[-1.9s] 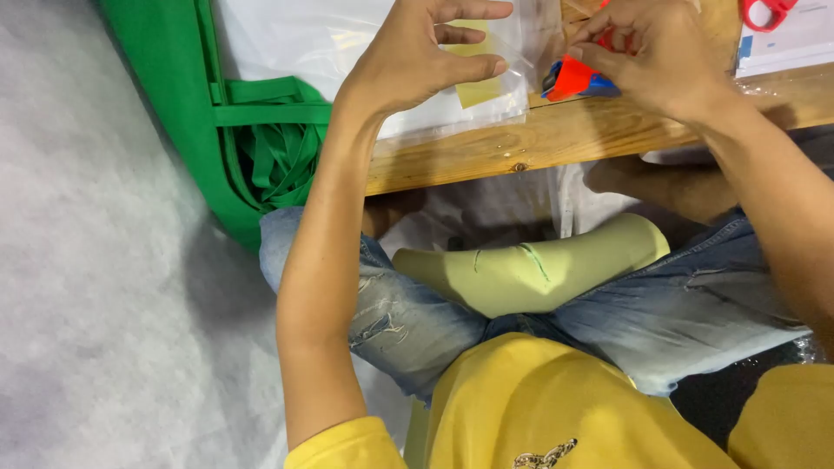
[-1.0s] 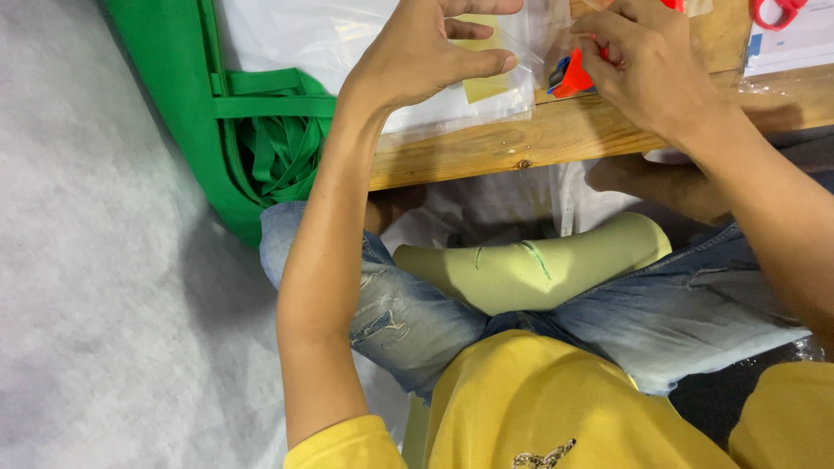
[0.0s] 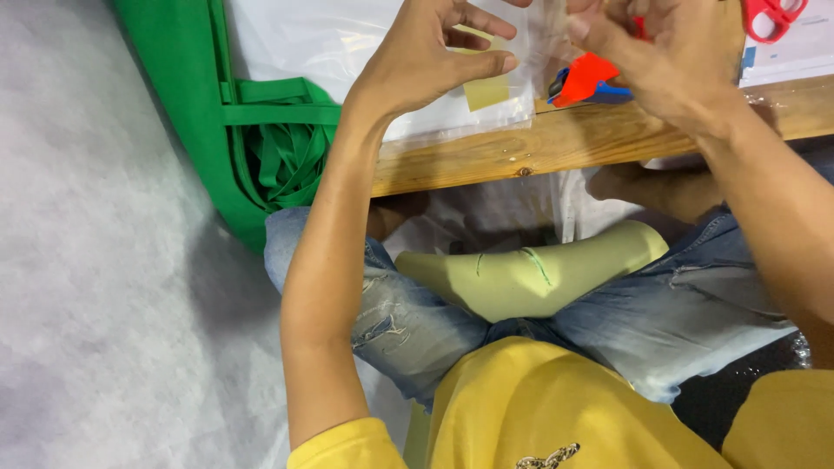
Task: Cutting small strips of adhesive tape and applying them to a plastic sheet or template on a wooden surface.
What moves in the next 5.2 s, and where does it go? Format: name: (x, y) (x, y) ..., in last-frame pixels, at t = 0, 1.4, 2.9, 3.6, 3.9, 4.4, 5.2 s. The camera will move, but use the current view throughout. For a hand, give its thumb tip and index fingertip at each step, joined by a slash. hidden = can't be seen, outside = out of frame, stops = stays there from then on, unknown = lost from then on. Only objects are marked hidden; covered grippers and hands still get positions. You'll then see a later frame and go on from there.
roll of clear yellowish tape: (485, 82) (485, 82) (484, 67) (478, 62) (484, 61) (485, 69) (484, 71)
left hand: (514, 58)/(512, 18) (503, 63)/(491, 15) (496, 45)/(506, 1) (473, 22)/outside (481, 24)/outside (492, 34)/outside (491, 43)/outside
right hand: (547, 42)/(560, 26) (526, 42)/(536, 17) (488, 105)/(512, 41) (488, 76)/(517, 23) (493, 74)/(518, 24) (519, 3)/(530, 35) outside

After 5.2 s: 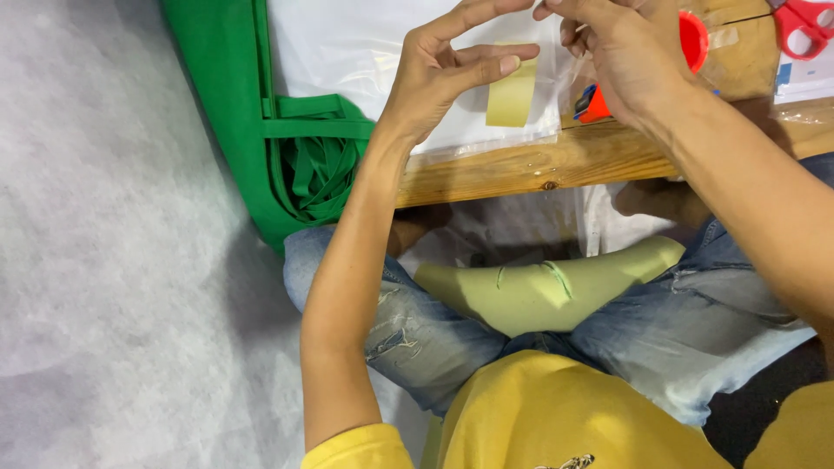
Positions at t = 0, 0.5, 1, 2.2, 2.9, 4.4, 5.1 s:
roll of clear yellowish tape: (511, 89) (510, 88) (510, 90) (511, 92) (506, 78) (493, 104) (524, 19)
left hand: (519, 62)/(524, 2) (525, 63)/(535, 7) (519, 59)/(527, 5) (511, 64)/outside (474, 23)/outside unknown
right hand: outside/(555, 9) (546, 0)/(560, 20) (540, 1)/(559, 15) (549, 8)/(560, 11) (507, 110)/(528, 83) (511, 144)/(504, 123) (552, 85)/(547, 46)

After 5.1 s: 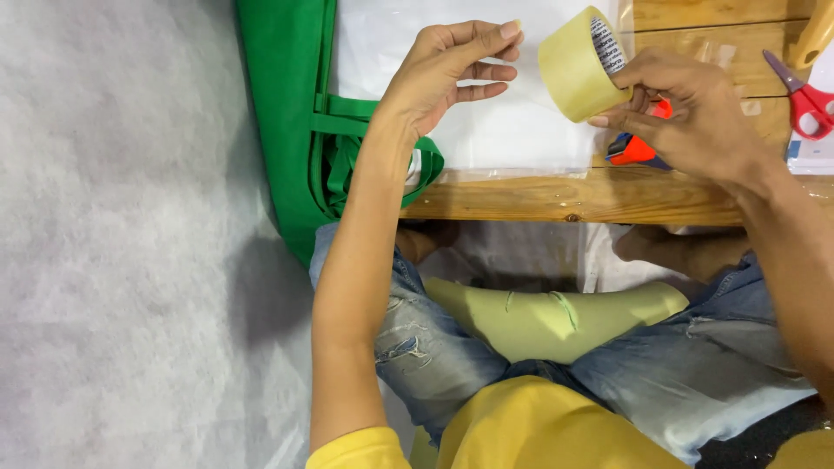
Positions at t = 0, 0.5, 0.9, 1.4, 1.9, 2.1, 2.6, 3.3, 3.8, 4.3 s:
roll of clear yellowish tape: (584, 64) (581, 73) (551, 101) (553, 111) (564, 128) (549, 113) (535, 105) (563, 124) stops
left hand: (517, 30)/(518, 53) (519, 49)/(523, 29) (513, 28)/(512, 52) (474, 11)/(477, 29) (439, 8)/(440, 24) (481, 31)/(477, 34) (550, 68)/(539, 63) (620, 78)/(603, 65) (587, 76)/(608, 54) (579, 138)/(605, 88)
right hand: (599, 125)/(601, 90) (591, 128)/(592, 98) (557, 140)/(561, 121) (556, 135)/(553, 116) (568, 165)/(590, 155) (544, 143)/(556, 133) (541, 142)/(555, 122) (584, 99)/(594, 67) (580, 92)/(585, 84) (585, 87)/(586, 77)

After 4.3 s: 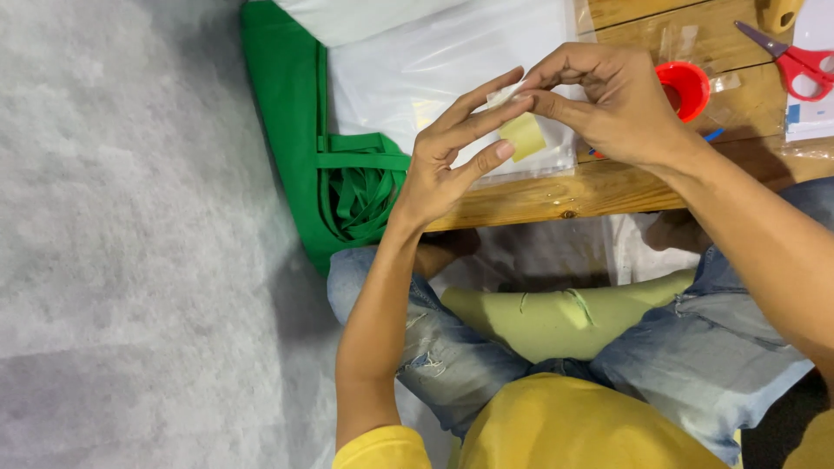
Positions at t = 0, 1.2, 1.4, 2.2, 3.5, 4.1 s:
left hand: (515, 146)/(525, 100) (504, 134)/(517, 90) (497, 133)/(511, 89) (479, 56)/(482, 26) (508, 64)/(507, 9) (512, 71)/(514, 15)
right hand: (523, 98)/(523, 89) (522, 111)/(547, 65) (550, 105)/(542, 59) (504, 144)/(530, 115) (521, 160)/(550, 116) outside/(833, 36)

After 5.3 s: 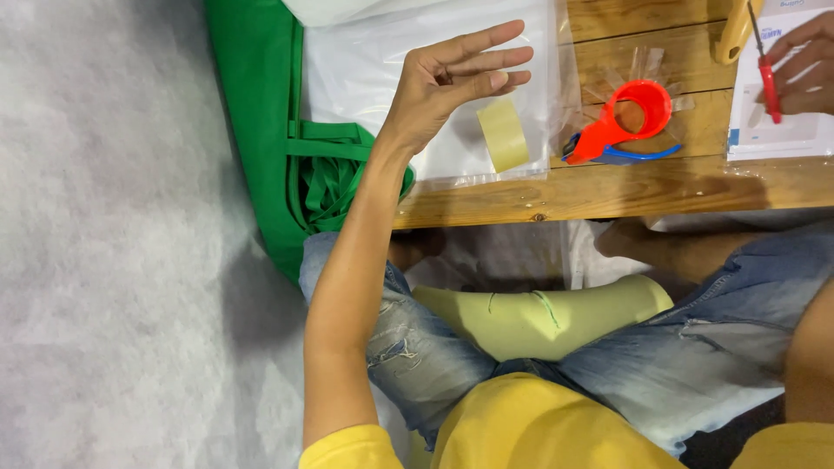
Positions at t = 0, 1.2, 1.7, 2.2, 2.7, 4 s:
red-handled scissors: (765, 68) (605, 76) (591, 75) (595, 74) (596, 71) (595, 81)
left hand: (505, 79)/(516, 29) (515, 101)/(530, 54) stops
right hand: (762, 102)/(749, 75) (655, 87)/(615, 87) (641, 89)/(605, 108) (619, 89)/(594, 77) (606, 90)/(591, 67) (619, 106)/(585, 74)

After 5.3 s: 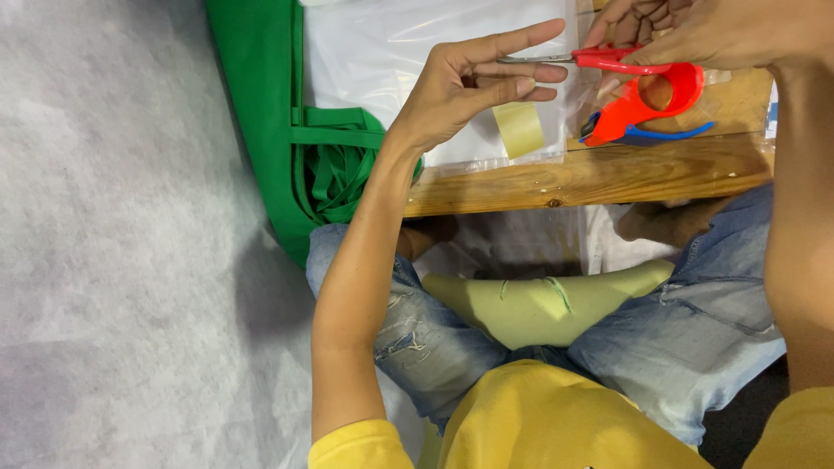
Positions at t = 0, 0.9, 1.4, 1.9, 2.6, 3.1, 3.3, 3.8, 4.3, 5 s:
red-handled scissors: (597, 59) (667, 38) (794, 23) (782, 70) (787, 76) stops
small strip of clear tape: hidden hidden hidden hidden (584, 52) (592, 53) (596, 47) outside (587, 44) hidden
left hand: (531, 87)/(555, 32) (525, 86)/(543, 18) (530, 94)/(547, 19) (535, 94)/(555, 22) (534, 107)/(574, 45) (547, 115)/(581, 56) (551, 121)/(586, 56) (543, 122)/(582, 18) (544, 116)/(585, 33) (534, 104)/(579, 27)
right hand: (608, 69)/(588, 58) (728, 75)/(704, 29) (809, 36)/(833, 29) (822, 78)/(807, 92) (595, 60)/(585, 39) (589, 50)/(594, 51) (596, 48)/(597, 44) (639, 7)/(646, 10) (601, 44)/(595, 39) (592, 52)/(597, 36)

